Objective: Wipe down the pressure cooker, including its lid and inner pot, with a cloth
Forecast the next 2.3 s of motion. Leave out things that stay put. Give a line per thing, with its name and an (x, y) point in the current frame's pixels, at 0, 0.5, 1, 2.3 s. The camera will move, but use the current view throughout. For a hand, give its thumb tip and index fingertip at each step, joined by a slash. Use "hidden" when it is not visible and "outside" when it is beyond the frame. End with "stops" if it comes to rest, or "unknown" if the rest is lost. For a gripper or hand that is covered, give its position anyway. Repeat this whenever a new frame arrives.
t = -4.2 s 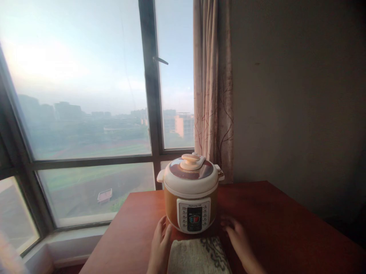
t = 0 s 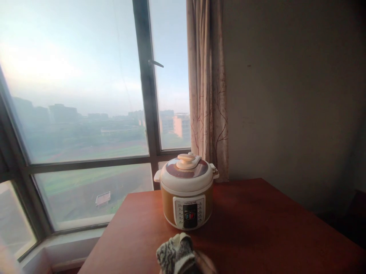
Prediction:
patterned cream cloth: hidden hidden (215, 163) (203, 158)

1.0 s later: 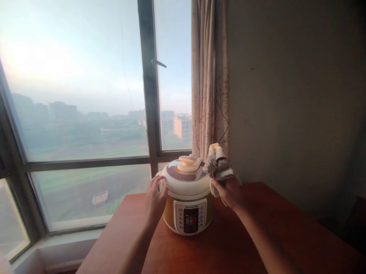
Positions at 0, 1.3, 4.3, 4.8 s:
white and gold pressure cooker: (188, 196) hidden hidden (185, 208)
patterned cream cloth: (218, 166) (205, 161) (176, 176) (198, 182)
right hand: (212, 178)/(213, 167) (202, 166)/(204, 168) (156, 195)/(160, 180) (191, 204)/(188, 179)

